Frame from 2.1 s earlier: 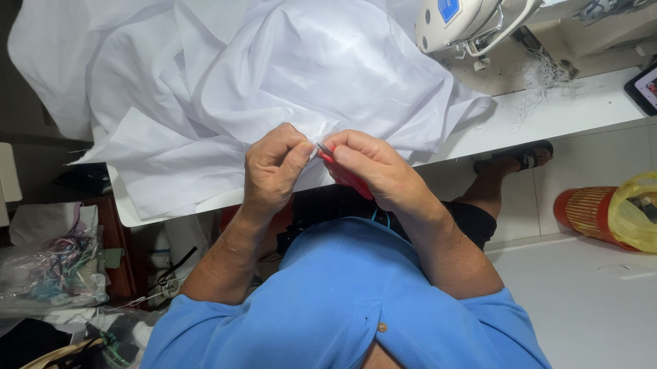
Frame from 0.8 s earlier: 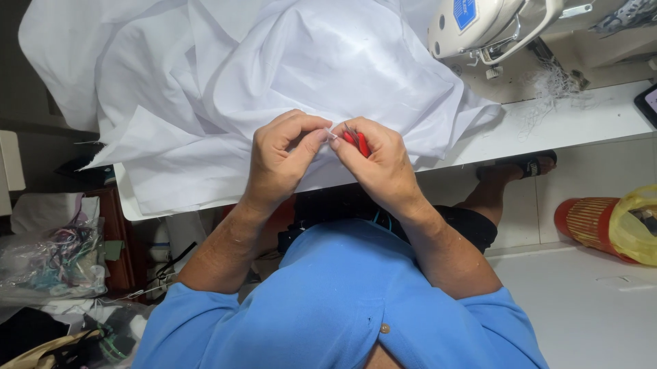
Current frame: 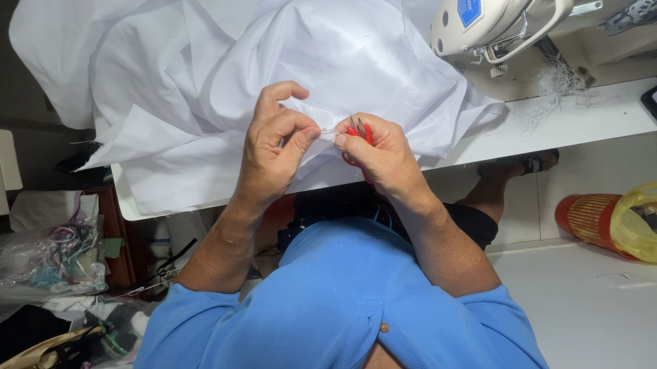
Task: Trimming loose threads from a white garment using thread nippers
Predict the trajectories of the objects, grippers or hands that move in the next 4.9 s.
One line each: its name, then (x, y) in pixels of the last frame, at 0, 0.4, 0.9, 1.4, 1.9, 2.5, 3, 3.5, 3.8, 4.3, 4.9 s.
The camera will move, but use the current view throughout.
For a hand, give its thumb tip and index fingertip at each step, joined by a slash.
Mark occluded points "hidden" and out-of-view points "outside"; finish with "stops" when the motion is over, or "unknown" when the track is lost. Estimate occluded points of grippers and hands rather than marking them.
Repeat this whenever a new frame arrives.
red thread nippers: (360, 137) (357, 136) (357, 132) (348, 150) (346, 151) (347, 151) (346, 150) (346, 149) (338, 151) (356, 140) (356, 138)
left hand: (316, 123)/(315, 133) (322, 135)/(321, 139) (322, 140)/(313, 138) (325, 138)/(321, 137) (326, 137)/(322, 140) (326, 136)/(322, 139) (325, 135)/(322, 140) (326, 139)/(323, 142) (329, 143)/(326, 146) (325, 138)/(324, 141) (325, 137)/(321, 145)
right hand: (334, 140)/(333, 140) (330, 138)/(328, 140) (336, 135)/(345, 122) (337, 155)/(331, 143) (338, 154)/(331, 142) (338, 157)/(329, 144) (336, 155)/(329, 142) (336, 153)/(329, 147) (345, 139)/(335, 159) (334, 138)/(333, 135) (338, 136)/(337, 137)

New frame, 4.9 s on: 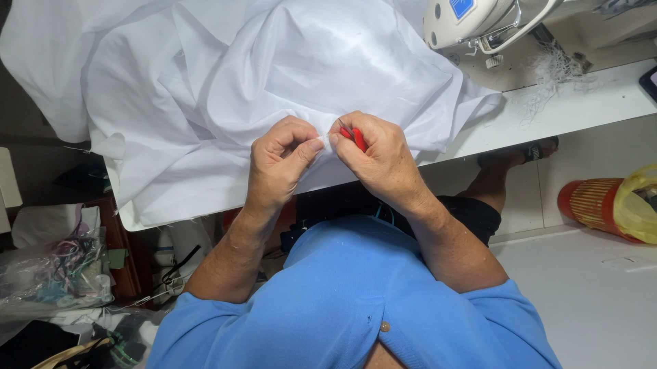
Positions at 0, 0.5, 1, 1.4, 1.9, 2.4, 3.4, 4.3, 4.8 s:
white garment: (259, 105) (261, 105) (260, 103) (259, 103) (270, 96) stops
red thread nippers: (353, 137) (358, 139) (352, 143) (356, 135) (358, 134) (357, 146) (343, 153) (337, 158) (336, 161)
left hand: (322, 138)/(319, 146) (321, 137)/(318, 145) (323, 136)/(320, 140) (324, 139)/(320, 141) (324, 150)/(321, 148) (317, 144)/(315, 143) (324, 145)/(322, 147) (331, 151)/(326, 152) (328, 151)/(324, 154)
right hand: (335, 136)/(335, 137) (338, 139)/(339, 144) (331, 146)/(333, 146) (336, 140)/(336, 144) (335, 137)/(336, 138) (342, 148)/(341, 139) (333, 157)/(328, 149) (339, 148)/(334, 168) (339, 151)/(330, 167)

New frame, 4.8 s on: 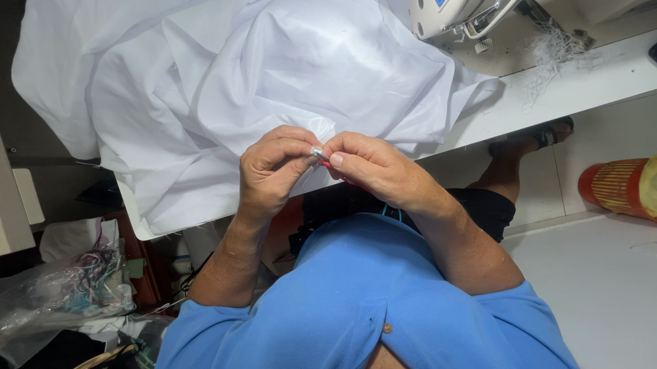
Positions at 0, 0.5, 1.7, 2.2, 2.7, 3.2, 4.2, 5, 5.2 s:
white garment: (261, 106) (260, 104) (254, 108) (251, 110) stops
red thread nippers: (328, 163) (328, 163) (326, 169) (323, 168) (331, 169) (349, 142) (344, 126) (341, 156) (342, 157)
left hand: (320, 154)/(317, 156) (320, 154)/(316, 155) (312, 156)/(310, 158) (311, 155)/(309, 158) (311, 155)/(311, 161) (319, 148)/(313, 151) (317, 141)/(315, 144) (323, 143)/(321, 146) (323, 144)/(321, 148)
right hand: (330, 152)/(324, 169) (332, 156)/(320, 167) (324, 157)/(315, 169) (325, 160)/(313, 167) (328, 163)/(318, 168) (326, 152)/(328, 152) (327, 135)/(325, 123) (337, 168)/(326, 147) (337, 168)/(325, 148)

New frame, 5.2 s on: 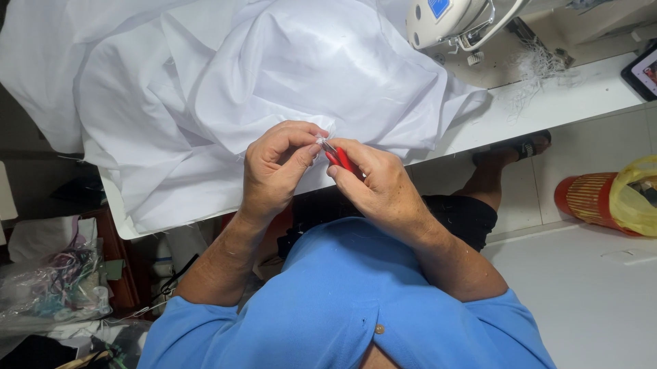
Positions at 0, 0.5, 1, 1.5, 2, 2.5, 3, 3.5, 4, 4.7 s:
white garment: (248, 107) (248, 107) (246, 108) (247, 111) (246, 111) (252, 103) (240, 94) (230, 102) (247, 102) (255, 105)
red thread nippers: (340, 158) (341, 158) (336, 155) (331, 155) (330, 156) (347, 143) (316, 128) (311, 128) (299, 150) (294, 151)
left hand: (321, 144)/(319, 147) (321, 144)/(322, 151) (322, 147)/(323, 152) (321, 146)/(323, 152) (320, 146)/(320, 152) (302, 135)/(305, 139) (259, 140)/(227, 109) (252, 129)/(250, 117) (262, 132)/(260, 128) (265, 139)/(251, 128)
right hand: (334, 169)/(323, 148) (335, 170)/(324, 150) (342, 151)/(327, 159) (337, 153)/(325, 159) (335, 154)/(323, 156) (323, 152)/(318, 122) (296, 129)/(299, 125) (301, 138)/(297, 117) (294, 161)/(296, 149) (288, 158)/(287, 144)

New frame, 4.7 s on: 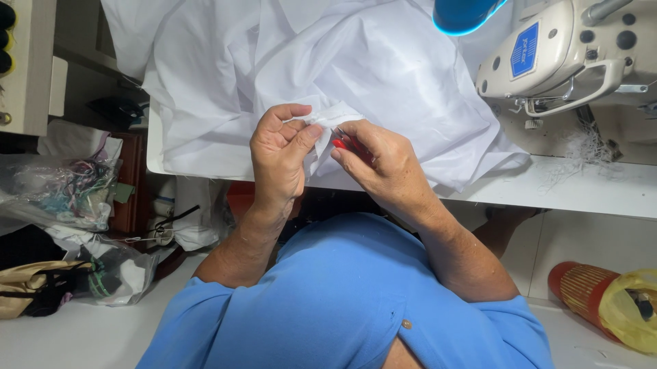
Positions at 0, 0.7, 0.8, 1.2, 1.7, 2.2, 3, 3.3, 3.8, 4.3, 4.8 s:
red thread nippers: (342, 145) (340, 144) (340, 144) (339, 142) (345, 144) (344, 143) (347, 142) (369, 128) (367, 127) (346, 148) (346, 147)
left hand: (316, 124)/(306, 110) (316, 131)/(300, 110) (316, 131)/(300, 111) (316, 131)/(299, 108) (317, 130)/(299, 106) (315, 132)/(300, 109) (323, 135)/(307, 108) (314, 136)/(309, 116) (310, 128)/(295, 121) (315, 129)/(300, 123) (317, 130)/(302, 123)
right hand: (334, 150)/(337, 136) (330, 149)/(335, 138) (331, 149)/(336, 138) (331, 149)/(339, 138) (335, 154)/(341, 138) (333, 152)/(339, 138) (335, 147)/(341, 126) (352, 131)/(367, 114) (344, 133)/(356, 117) (331, 157)/(337, 141) (334, 154)/(340, 139)

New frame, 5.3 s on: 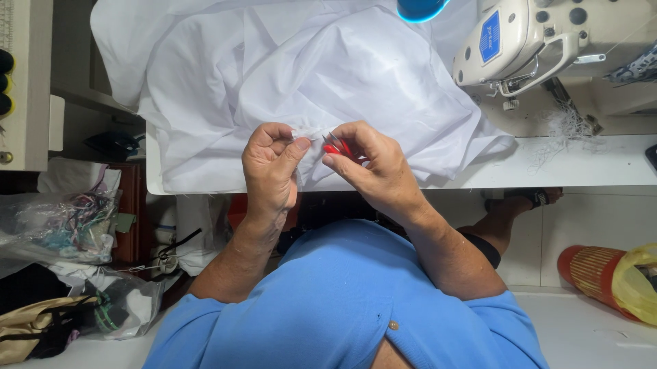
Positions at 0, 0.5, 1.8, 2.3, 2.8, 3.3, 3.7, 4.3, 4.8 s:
white garment: (304, 94) (304, 93) (256, 98) (262, 103) (278, 102) (286, 102) (284, 104) (288, 96) (277, 98)
red thread nippers: (338, 148) (335, 150) (314, 122) (326, 119) (317, 150) (319, 147) (321, 146) (364, 127) (487, 13)
left hand: (305, 137)/(291, 133) (307, 136)/(293, 132) (279, 132)/(268, 108) (286, 137)/(281, 117) (290, 139)/(287, 118) (292, 138)/(292, 117) stops
right hand: (324, 158)/(329, 141) (323, 160)/(329, 144) (305, 138)/(306, 89) (311, 131)/(305, 102) (309, 160)/(311, 147) (313, 159)/(314, 143) (316, 159)/(316, 141) (349, 133)/(360, 116) (506, 21)/(480, 10)

